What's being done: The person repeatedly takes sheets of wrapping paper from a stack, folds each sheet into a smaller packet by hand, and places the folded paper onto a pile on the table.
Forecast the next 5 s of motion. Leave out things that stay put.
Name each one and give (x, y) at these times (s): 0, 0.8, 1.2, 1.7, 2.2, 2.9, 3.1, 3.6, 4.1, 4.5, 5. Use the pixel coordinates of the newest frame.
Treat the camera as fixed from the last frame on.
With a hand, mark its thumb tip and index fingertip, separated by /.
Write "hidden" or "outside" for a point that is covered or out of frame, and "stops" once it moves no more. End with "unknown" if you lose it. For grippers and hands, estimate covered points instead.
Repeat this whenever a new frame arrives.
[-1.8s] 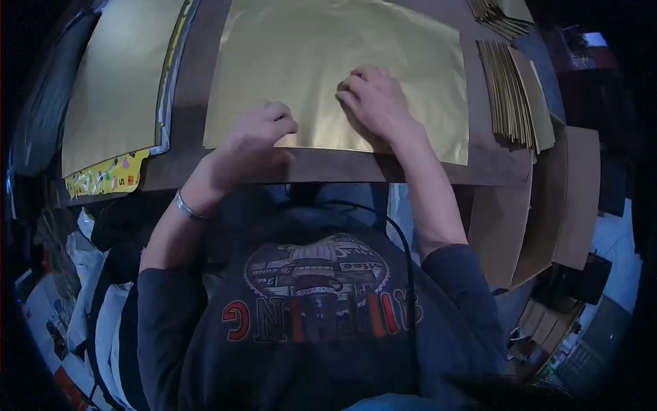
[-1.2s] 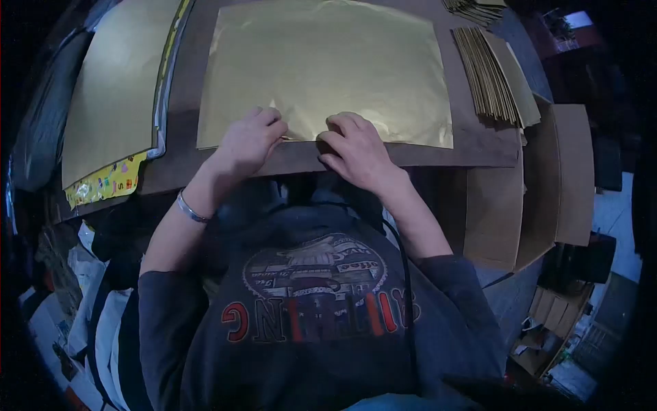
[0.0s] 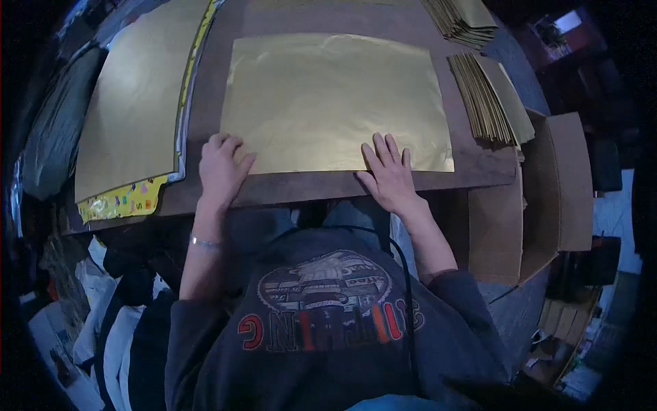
gold wrapping paper sheet: (335, 101) (346, 105) (333, 97) (320, 83) (319, 85) (324, 85) (325, 85) (297, 106) (291, 139) (295, 145) (316, 128)
left hand: (249, 156)/(238, 142) (241, 156)/(219, 140) (231, 65)/(221, 63) (394, 90)/(389, 68) (296, 46)/(275, 31) (252, 36)/(241, 40) (241, 44)/(242, 51) (209, 77)/(215, 82) (199, 170)/(193, 135) (223, 142)/(226, 121) (232, 154)/(232, 145)
right hand: (360, 174)/(367, 146) (307, 178)/(317, 141) (306, 179)/(315, 140) (306, 183)/(311, 142) (309, 185)/(312, 144) (307, 183)/(312, 142) (305, 182)/(312, 141) (307, 178)/(313, 140) (368, 182)/(359, 164) (380, 185)/(372, 173) (412, 152)/(410, 145)

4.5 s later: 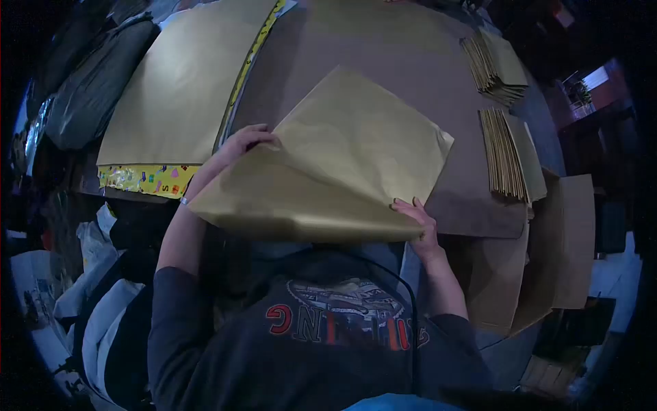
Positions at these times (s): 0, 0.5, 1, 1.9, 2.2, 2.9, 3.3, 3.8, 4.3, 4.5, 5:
gold wrapping paper sheet: (334, 170) (354, 158) (370, 141) (370, 142) (368, 144) (373, 148) (368, 149) (360, 147) (366, 148) stops
left hand: (267, 151)/(273, 132) (273, 164)/(274, 155) (282, 154)/(277, 137) (287, 153)/(283, 133) (354, 133)/(355, 108) (343, 115)/(337, 90) (354, 124)/(345, 99) (309, 162)/(305, 133) (286, 161)/(285, 134) stops
right hand: (402, 221)/(396, 209) (434, 196)/(433, 189) (433, 185)/(434, 193) (431, 191)/(435, 185) (432, 190)/(434, 187) (342, 144)/(352, 117) (407, 133)/(425, 118) (408, 131)/(426, 116) (312, 151)/(327, 125) (289, 158)/(300, 132) (413, 186)/(429, 168)

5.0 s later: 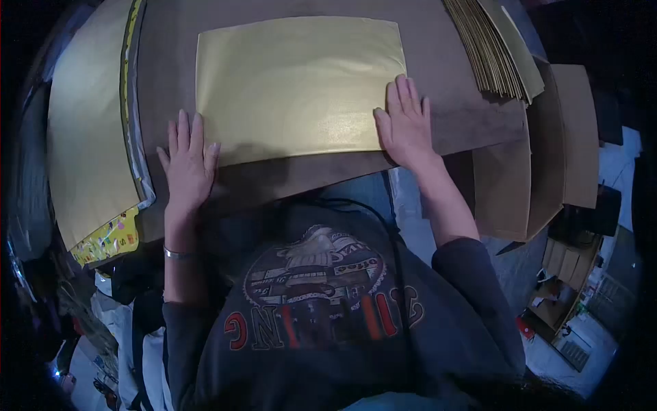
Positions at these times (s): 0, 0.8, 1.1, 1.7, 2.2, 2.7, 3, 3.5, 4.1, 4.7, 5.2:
gold wrapping paper sheet: (303, 88) (284, 93) (270, 143) (301, 145) (298, 153) (285, 126) (274, 102) (273, 100) (273, 98) (269, 102) (276, 103)
left hand: (212, 143)/(196, 116) (193, 165)/(199, 147) (174, 145)/(121, 118) (232, 206)/(216, 161) (234, 199)/(238, 194) (237, 197)/(234, 190) (218, 163)/(205, 143) (216, 155)/(208, 138) (282, 113)/(270, 81) (257, 108)/(237, 75) (335, 144)/(333, 105)
right hand: (379, 111)/(394, 82) (315, 144)/(296, 116) (331, 140)/(312, 116) (363, 133)/(351, 111) (381, 141)/(369, 123) (372, 150)/(365, 136) (355, 96)/(360, 93) (351, 80)/(362, 85) (351, 81)/(364, 86) (286, 89)/(293, 50) (307, 66)/(310, 33)

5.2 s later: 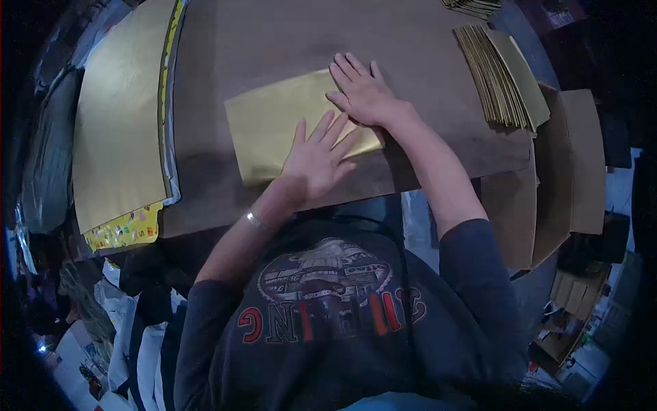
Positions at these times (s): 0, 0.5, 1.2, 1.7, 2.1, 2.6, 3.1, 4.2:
gold wrapping paper sheet: (302, 125) (303, 126) (298, 126) (293, 128) (285, 117) (320, 119) (311, 120) (319, 118)
left hand: (351, 166)/(352, 131) (381, 180)/(386, 139) (270, 210)/(250, 173) (269, 200)/(267, 181) (225, 154)/(223, 151) (246, 89)/(241, 92) (246, 96)/(237, 99) (280, 123)/(260, 92)
right hand: (331, 94)/(335, 64) (331, 90)/(335, 60) (333, 86)/(336, 59) (352, 165)/(349, 128) (372, 131)/(375, 121) (385, 62)/(391, 44) (334, 84)/(353, 57) (355, 69)/(366, 49)

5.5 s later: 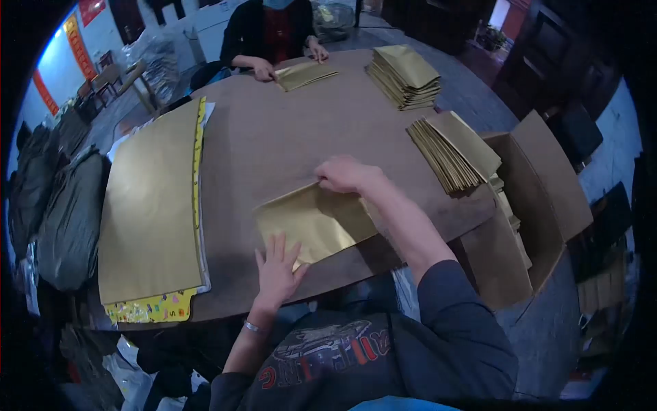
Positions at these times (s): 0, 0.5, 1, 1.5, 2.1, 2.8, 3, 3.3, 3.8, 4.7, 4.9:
gold wrapping paper sheet: (316, 221) (464, 79) (471, 139) (470, 140) (472, 137) (472, 138) (471, 137) (467, 137) (452, 141) (394, 178) (394, 178)
gold wrapping paper sheet: (150, 206) (150, 206) (150, 206) (150, 206) (150, 206) (150, 206) (150, 206) (150, 206) (150, 206) (150, 206) (165, 228)
left hand: (307, 269)/(300, 246) (304, 268)/(293, 244) (304, 266)/(293, 244) (303, 267)/(291, 244) (302, 266)/(292, 243) (302, 267)/(291, 244) (304, 266)/(292, 244) (305, 266)/(292, 243) (298, 270)/(289, 252) (192, 278)/(179, 271) (187, 275)/(174, 269)
right hand: (325, 184)/(327, 179) (492, 107)/(492, 102) (472, 163)/(474, 162) (464, 163)/(471, 162) (474, 160)/(474, 158) (471, 168)/(469, 165) (471, 162)/(469, 159) (470, 155)/(469, 154) (453, 160)/(458, 146) (227, 265)/(210, 258) (222, 264)/(199, 256)

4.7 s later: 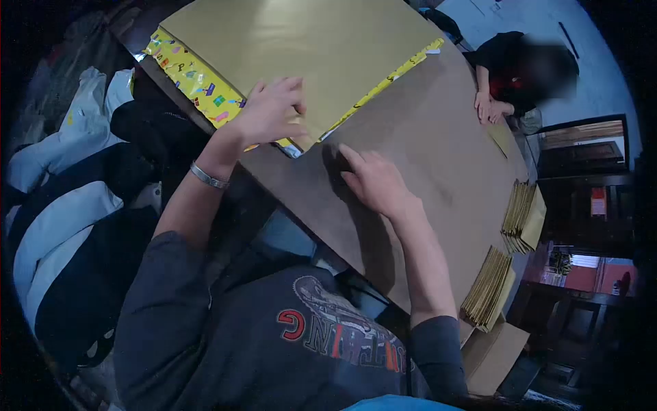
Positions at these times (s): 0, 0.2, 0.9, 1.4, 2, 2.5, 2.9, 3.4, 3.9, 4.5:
gold wrapping paper sheet: (303, 46) (295, 53) (287, 56) (290, 47) (291, 52) (293, 52) (291, 50) (292, 52) stops
left hand: (300, 133)/(296, 110) (301, 125)/(296, 103) (307, 100)/(304, 77) (308, 79)/(303, 59) (293, 119)/(288, 88) (281, 103)/(288, 89) (291, 123)/(292, 115) (299, 139)/(298, 117) (293, 118)/(288, 111) (293, 117)/(289, 111)
right hand: (349, 175)/(345, 149) (343, 164)/(337, 131) (329, 165)/(319, 137) (314, 125)/(313, 109) (335, 109)/(336, 90) (342, 132)/(336, 117) (325, 142)/(324, 127) (327, 140)/(325, 120) (341, 137)/(341, 115) (339, 146)/(326, 130)

